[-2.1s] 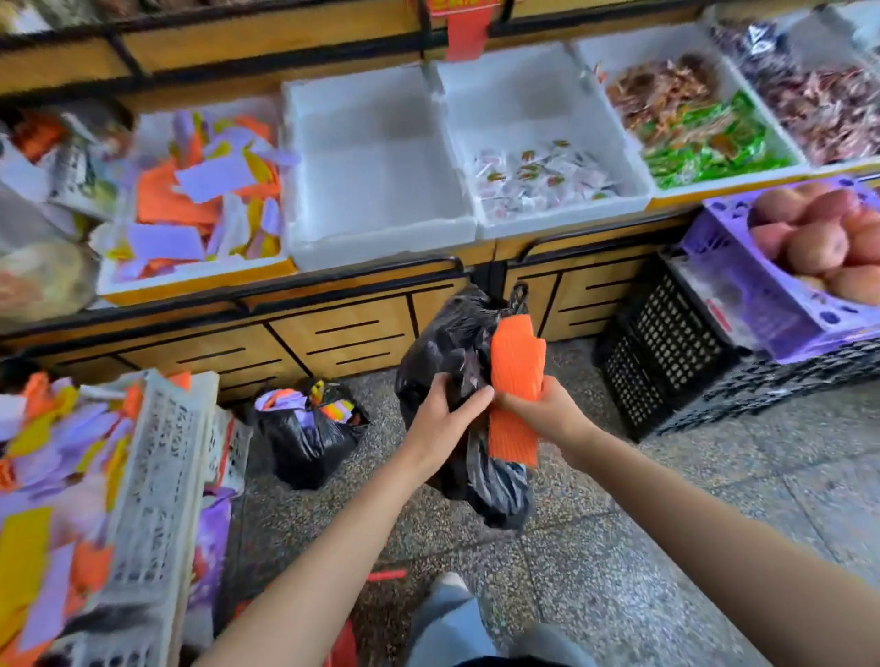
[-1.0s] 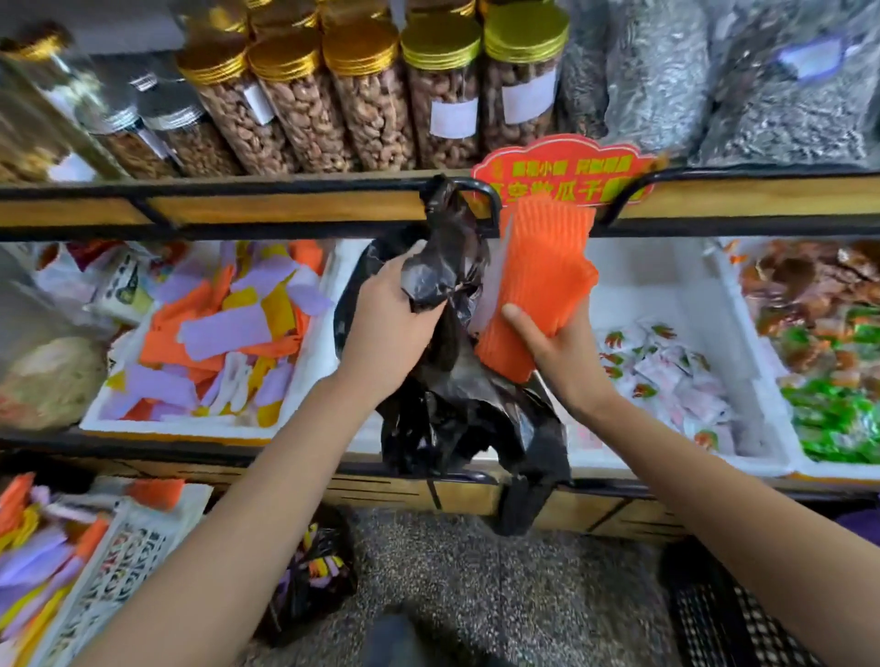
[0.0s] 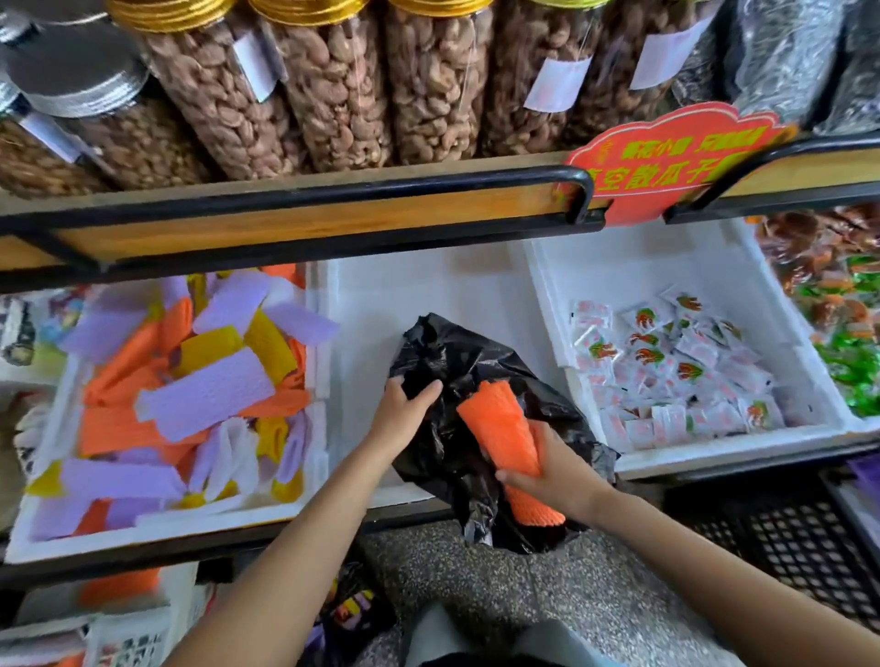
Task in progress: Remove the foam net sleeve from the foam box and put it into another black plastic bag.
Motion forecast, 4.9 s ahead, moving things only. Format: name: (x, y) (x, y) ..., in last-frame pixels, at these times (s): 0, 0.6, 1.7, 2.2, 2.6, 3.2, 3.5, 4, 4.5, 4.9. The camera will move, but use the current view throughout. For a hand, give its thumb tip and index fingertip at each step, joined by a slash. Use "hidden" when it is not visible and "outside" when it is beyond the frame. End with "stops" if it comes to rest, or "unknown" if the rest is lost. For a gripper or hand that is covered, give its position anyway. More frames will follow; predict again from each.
black plastic bag: (474, 419) (434, 374) (449, 372) (453, 373) (433, 392) (425, 387) (409, 400) (437, 389) stops
stack of orange foam net sleeves: (509, 451) (511, 354) (565, 218) (516, 306) (424, 368) (436, 387) (451, 411) (455, 388) stops
bunch of purple foam net sleeves: (206, 393) (206, 393) (206, 393) (206, 393) (206, 393) (206, 393) (206, 393) (206, 393) (203, 378) (147, 382)
left hand: (444, 385)/(422, 385) (480, 329)/(502, 333) (427, 382)/(428, 384) (351, 387)/(356, 402) (345, 366)/(352, 367) (355, 399)/(367, 406) (332, 429)/(341, 430) (134, 447)/(112, 428) (110, 493)/(107, 471) (99, 426)/(96, 425)
right hand: (495, 474)/(521, 423) (473, 372)/(505, 339) (534, 297)/(586, 206) (543, 332)/(552, 285) (452, 384)/(448, 317) (490, 382)/(468, 347) (422, 356)/(406, 335) (218, 394)/(196, 348) (224, 377)/(229, 346) (154, 402)/(181, 380)

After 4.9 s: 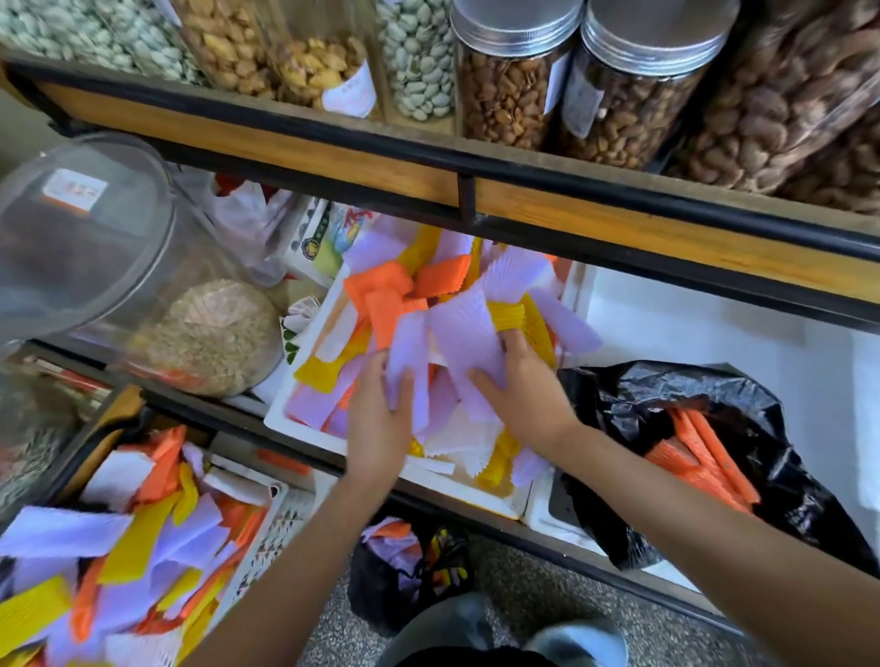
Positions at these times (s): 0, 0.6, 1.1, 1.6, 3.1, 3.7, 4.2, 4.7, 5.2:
black plastic bag: (701, 461) (701, 461) (701, 461) (701, 461) (627, 444) (660, 442) (675, 441) (729, 469) (729, 469)
bunch of purple foam net sleeves: (466, 344) (571, 401) (574, 392) (626, 386) (754, 438) (823, 440) (878, 501) (861, 541) (861, 541)
white foam net sleeves: (462, 436) (486, 435) (462, 383) (694, 411) (755, 388) (818, 396) (827, 473) (778, 476) (778, 476)
left hand: (416, 369)/(410, 365) (508, 480)/(482, 410) (460, 392)/(440, 364) (682, 443)/(627, 380) (805, 491)/(757, 418) outside/(806, 410) (847, 512)/(828, 480) (458, 371)/(449, 346) (388, 351)/(351, 332)
right hand: (467, 366)/(491, 353) (578, 399)/(604, 397) (582, 393)/(611, 392) (681, 513)/(678, 440) (863, 542)/(869, 490) outside outside (590, 399)/(601, 341) (461, 367)/(503, 297)

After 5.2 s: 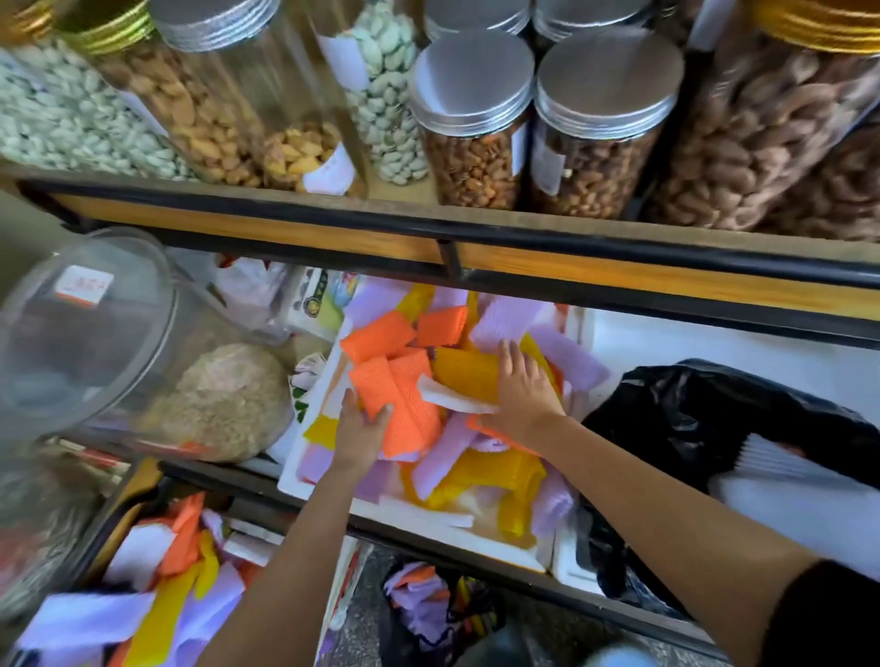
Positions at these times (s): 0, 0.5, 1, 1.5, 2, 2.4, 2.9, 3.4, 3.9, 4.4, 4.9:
black plastic bag: (729, 474) (729, 474) (729, 474) (774, 509) (770, 472) (774, 484) stops
bunch of orange, yellow, white and purple foam sleeves: (461, 382) (458, 379) (598, 364) (817, 473) (808, 412) (722, 482) (715, 505) stops
bunch of purple, yellow and orange foam sleeves: hidden hidden hidden hidden hidden hidden (465, 454) (473, 433) (487, 401) (502, 419) (517, 396)
left hand: (394, 403)/(356, 387) (417, 389)/(399, 378) (603, 423)/(586, 368) (640, 500)/(615, 440) (626, 449)/(628, 439) (616, 477)/(627, 468) (450, 496)/(428, 458) (444, 466)/(435, 447) (401, 440)/(395, 435) (504, 437)/(473, 425) (534, 433)/(490, 396)
right hand: (467, 414)/(502, 339) (495, 379)/(509, 350) (576, 469)/(640, 360) (837, 559)/outside (846, 490)/outside (720, 522)/(715, 473) (475, 472)/(491, 398) (510, 443)/(518, 417) (545, 399)/(563, 394) (546, 515)/(524, 481) (533, 424)/(522, 393)

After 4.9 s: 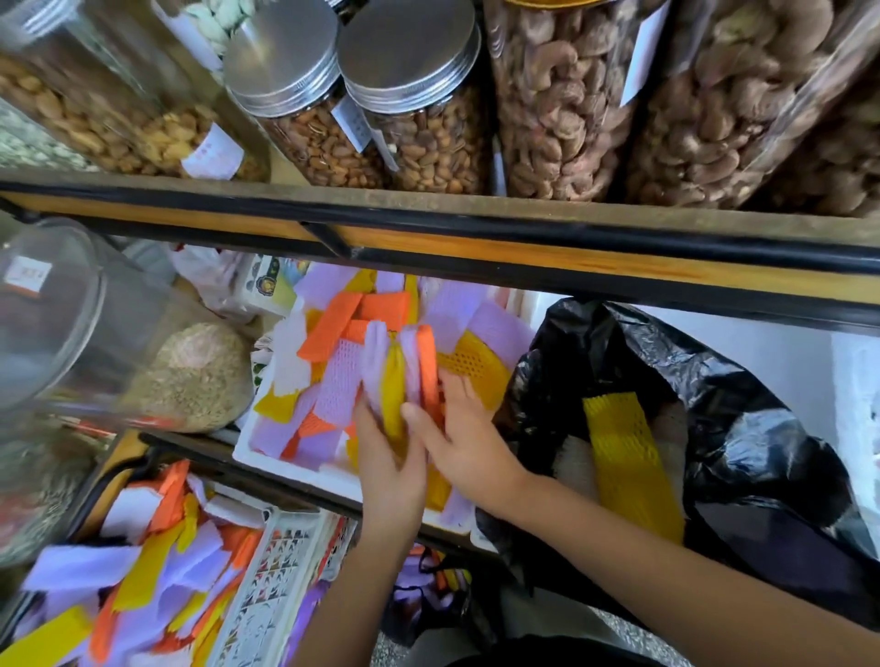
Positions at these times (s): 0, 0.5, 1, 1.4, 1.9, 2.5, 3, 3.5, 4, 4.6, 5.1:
black plastic bag: (674, 447) (674, 447) (677, 472) (672, 461) (676, 453) stops
bunch of purple, yellow and orange foam sleeves: (399, 374) (536, 319) (660, 403) (709, 383) (608, 420) (610, 454) stops
bunch of white and yellow foam sleeves: hidden hidden hidden hidden hidden (406, 448) (396, 455) (334, 437) (405, 409) (393, 395) (395, 397)
left hand: (415, 409)/(379, 374) (493, 416)/(464, 352) (504, 454)/(503, 454) (469, 399)/(468, 409) (432, 441)/(438, 428) (362, 491)/(366, 460) (331, 457)/(339, 450) (299, 478)/(343, 455) (314, 389)/(293, 354) (256, 368)/(249, 342) (348, 426)/(365, 390)
right hand: (396, 402)/(414, 370) (508, 357)/(558, 310) (619, 440)/(706, 399) (716, 455)/(770, 397) (577, 448)/(599, 417) (412, 471)/(442, 434) (428, 472)/(439, 439) (319, 503)/(343, 477) (400, 449)/(428, 422) (388, 427)/(413, 407) (399, 404)/(422, 397)

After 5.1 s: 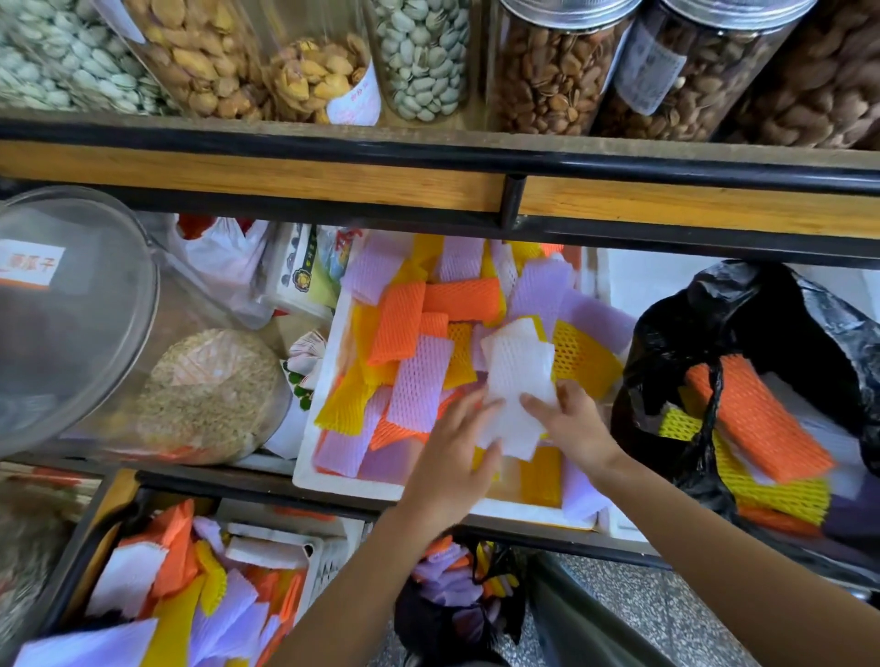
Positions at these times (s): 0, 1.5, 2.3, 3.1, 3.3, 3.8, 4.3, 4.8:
black plastic bag: (749, 413) (749, 413) (767, 443) (734, 395) (735, 392) (741, 412) stops
bunch of white and yellow foam sleeves: (517, 388) (746, 300) outside (676, 371) (679, 340) (705, 345) (714, 435) (714, 435)
orange foam net sleeve: (397, 323) (636, 228) (840, 370) (755, 340) (762, 326) (751, 337) (737, 351) (737, 351)
yellow foam net sleeve: hidden hidden hidden hidden hidden hidden (464, 468) (447, 453)
left hand: (489, 423)/(488, 382) (684, 393)/(652, 302) (775, 406)/(751, 320) (686, 317)/(707, 326) (683, 324)/(694, 336) (616, 376)/(632, 362) (370, 460)/(365, 428) (361, 425)/(349, 384)
right hand: (522, 395)/(537, 386) (725, 437)/(782, 330) outside (737, 458)/(754, 385) (734, 426)/(748, 361) (740, 368)/(734, 345) (480, 467)/(471, 426) (452, 444)/(463, 432)

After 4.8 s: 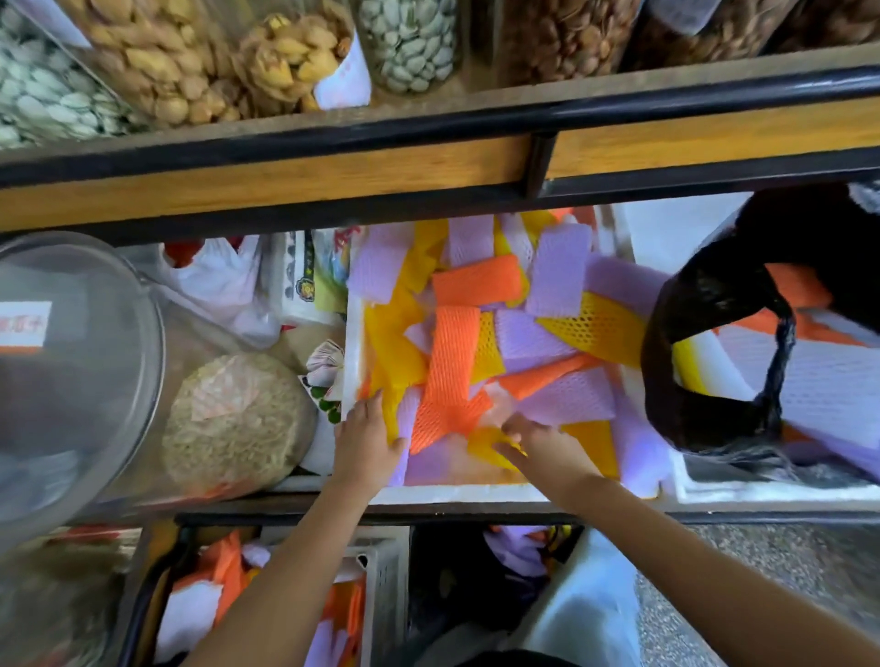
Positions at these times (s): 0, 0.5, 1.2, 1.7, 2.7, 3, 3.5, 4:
yellow foam net sleeve: (492, 446) (442, 392) (518, 426) (531, 383) (569, 367) (701, 293) outside outside
purple foam net sleeve: (404, 429) (404, 429) (385, 411) (498, 392) (519, 404) (575, 330) outside (858, 347)
bunch of orange, yellow and lilac foam sleeves: (450, 369) (450, 369) (450, 369) (450, 369) (449, 343) (473, 271) outside outside
left hand: (395, 431)/(375, 390) (446, 457)/(444, 417) (379, 437)/(362, 409) (499, 442)/(491, 397) (451, 364)/(437, 350) (497, 296)/(471, 280) outside/(821, 135) outside/(861, 158)
right hand: (496, 435)/(505, 420) (442, 417)/(456, 407) (515, 435)/(537, 420) (483, 407)/(496, 401) (521, 398)/(539, 373) (630, 323)/(622, 284) outside outside

